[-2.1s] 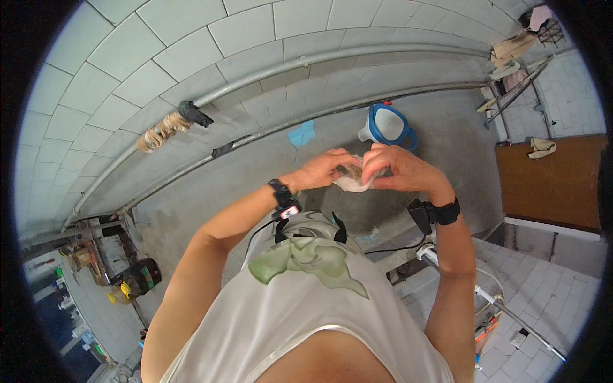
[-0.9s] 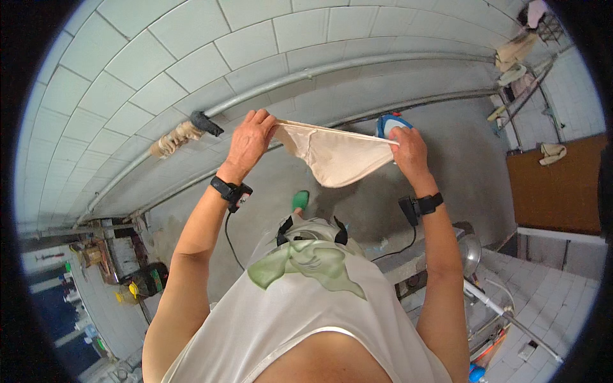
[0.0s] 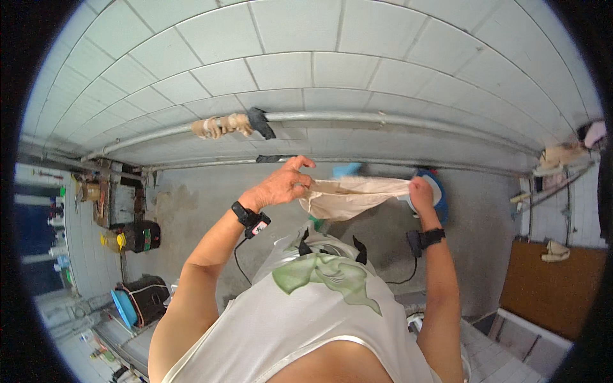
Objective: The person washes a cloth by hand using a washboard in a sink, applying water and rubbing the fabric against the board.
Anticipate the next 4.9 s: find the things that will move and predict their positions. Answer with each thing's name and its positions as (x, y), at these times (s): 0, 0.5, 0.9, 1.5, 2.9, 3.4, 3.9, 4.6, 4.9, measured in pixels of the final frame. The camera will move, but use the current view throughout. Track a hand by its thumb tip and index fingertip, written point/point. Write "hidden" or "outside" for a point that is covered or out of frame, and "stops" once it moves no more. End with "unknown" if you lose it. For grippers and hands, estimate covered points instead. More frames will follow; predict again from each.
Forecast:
beige underwear: (351, 196) (346, 156) (334, 120) (339, 120) hidden hidden hidden hidden hidden
black and white striped cloth: hidden hidden hidden hidden (187, 349) (206, 373) (239, 375) (230, 354) (233, 348)
left hand: (298, 189)/(305, 188) (289, 157)/(292, 146) (283, 106)/(284, 100) (311, 134)/(314, 123) (260, 366)/(268, 371) (231, 367)/(238, 369) (239, 376)/(239, 378) (240, 353)/(250, 360) (237, 352)/(246, 351)
right hand: (411, 181)/(412, 183) (420, 155)/(416, 158) (409, 106)/(406, 105) (391, 125)/(406, 120) (190, 345)/(183, 350) (219, 380)/(220, 382) (212, 360)/(213, 359) (230, 365)/(231, 363) (233, 369)/(232, 367)

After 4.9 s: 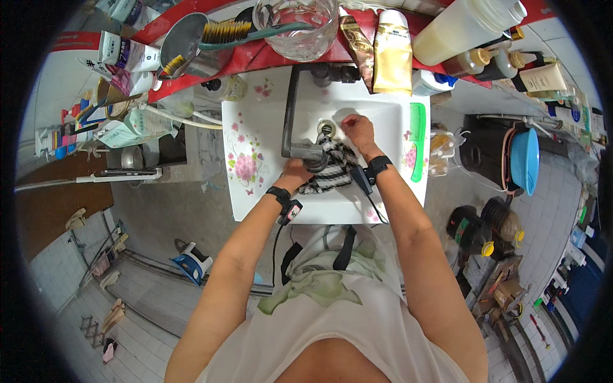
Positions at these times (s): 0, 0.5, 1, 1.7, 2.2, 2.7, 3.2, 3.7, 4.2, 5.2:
black and white striped cloth: (329, 168) (337, 167) (345, 169) (339, 166) (340, 165) (337, 165) (335, 163) (329, 163) (327, 171) (334, 171)
dark faucet handle: (349, 74) (349, 74) (373, 76) (361, 75) stops
left hand: (318, 167)/(312, 154) (321, 158)/(321, 155) (339, 145)/(342, 150) (313, 179)/(310, 165) (317, 162)/(318, 147) (319, 169)/(321, 167) (320, 174)/(321, 163) (307, 163)/(311, 155) (315, 155)/(314, 147) (321, 154)/(319, 142)
right hand: (340, 122)/(343, 122) (368, 90)/(373, 86) (381, 78)/(385, 68) (368, 71)/(371, 66) (354, 145)/(352, 140) (354, 146)/(342, 140) (350, 141)/(341, 134) (348, 150)/(335, 133) (333, 164)/(332, 162) (383, 162)/(379, 161)

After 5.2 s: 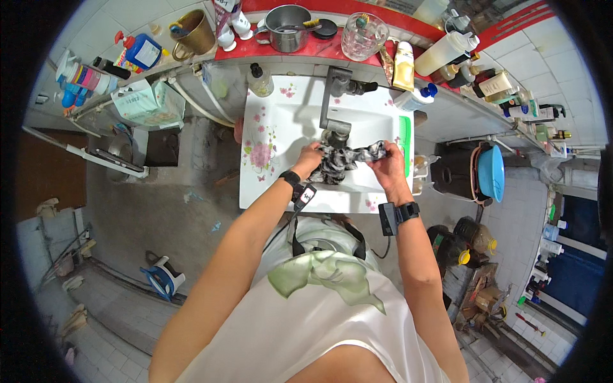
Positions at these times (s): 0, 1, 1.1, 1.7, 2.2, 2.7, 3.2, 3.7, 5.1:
black and white striped cloth: (339, 160) (323, 163) (327, 165) (326, 158) (330, 164) (336, 159) (330, 159) (334, 163) (337, 161)
left hand: (324, 151)/(321, 143) (321, 139)/(316, 134) (325, 140)/(319, 135) (318, 137)/(325, 138) (326, 141)/(328, 147) (337, 148)/(339, 150) (322, 139)/(328, 146) (336, 169)/(337, 151) (333, 158)/(327, 149)
right hand: (385, 143)/(382, 142) (332, 152)/(333, 141) (332, 151)/(332, 139) (340, 147)/(331, 147) (331, 166)/(326, 155) (342, 139)/(334, 143) (340, 152)/(338, 148) (344, 146)/(331, 145) (375, 105)/(376, 94)

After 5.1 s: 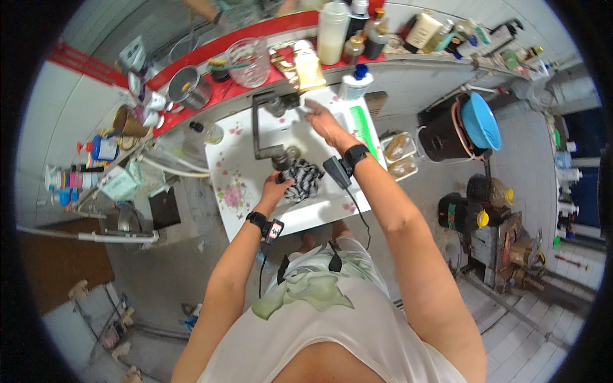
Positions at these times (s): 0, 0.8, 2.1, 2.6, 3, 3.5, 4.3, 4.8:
black and white striped cloth: (303, 180) (299, 181) (298, 184) (281, 189) (253, 191) (248, 183) (293, 206) (293, 192)
wooden washboard: (376, 103) (369, 114) (460, 200) (416, 248) (352, 234) (322, 218) (313, 221) (313, 221)
left hand: (297, 180)/(291, 173) (302, 193)/(291, 191) (280, 185)/(283, 189) (258, 188)/(263, 182) (232, 189)/(239, 180) (234, 185)/(241, 173) (292, 209)/(294, 201) (294, 221)/(292, 206)
right hand: (310, 116)/(310, 104) (378, 109)/(372, 97) (504, 232)/(504, 228) (480, 316)/(478, 306) (409, 276)/(410, 267) (362, 273)/(364, 265) (351, 255)/(353, 249) (323, 216)/(323, 211)

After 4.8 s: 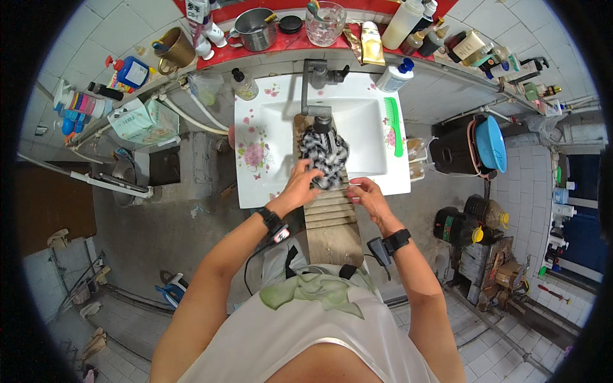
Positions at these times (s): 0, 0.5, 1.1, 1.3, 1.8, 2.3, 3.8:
black and white striped cloth: (325, 157) (323, 154) (317, 142) (326, 150) (330, 146) (330, 146) (326, 154)
left hand: (319, 186)/(321, 170) (326, 168)/(327, 148) (306, 155)/(311, 138) (319, 158)/(320, 140) (324, 164)/(323, 143) (324, 166)/(325, 143) (309, 149)/(307, 138)
right hand: (351, 186)/(350, 182) (346, 160)/(343, 156) (372, 102)/(367, 104) (394, 95)/(385, 98) (417, 65)/(407, 76) (409, 66)/(403, 71) (331, 132)/(327, 129)

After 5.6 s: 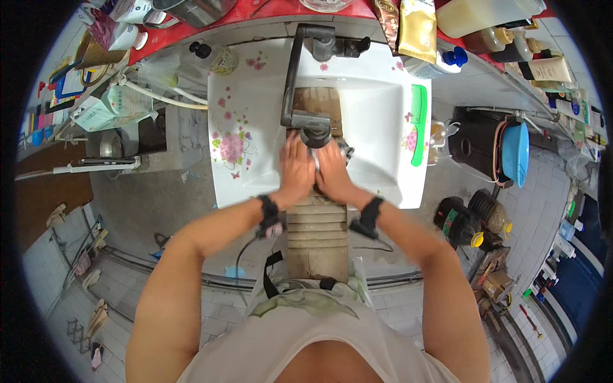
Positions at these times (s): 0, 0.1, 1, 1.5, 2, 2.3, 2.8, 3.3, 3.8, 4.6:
black and white striped cloth: (317, 158) (312, 153) (316, 161) (313, 157) (310, 156) (314, 165) (313, 161) (306, 156) (302, 158) (311, 168)
left hand: (315, 154)/(307, 134) (312, 140)/(302, 121) (311, 169)/(313, 152) (318, 156)/(316, 140) (314, 141)/(310, 123) (314, 168)/(310, 149) (299, 147)/(293, 134) (291, 143)/(285, 123) (305, 162)/(300, 144) (312, 156)/(308, 141)
right hand: (314, 162)/(315, 137) (311, 149)/(309, 125) (312, 166)/(315, 149) (318, 150)/(317, 139) (312, 138)/(315, 126) (314, 168)/(318, 154) (314, 170)/(328, 141) (317, 164)/(319, 125) (312, 170)/(312, 143) (323, 171)/(314, 148)

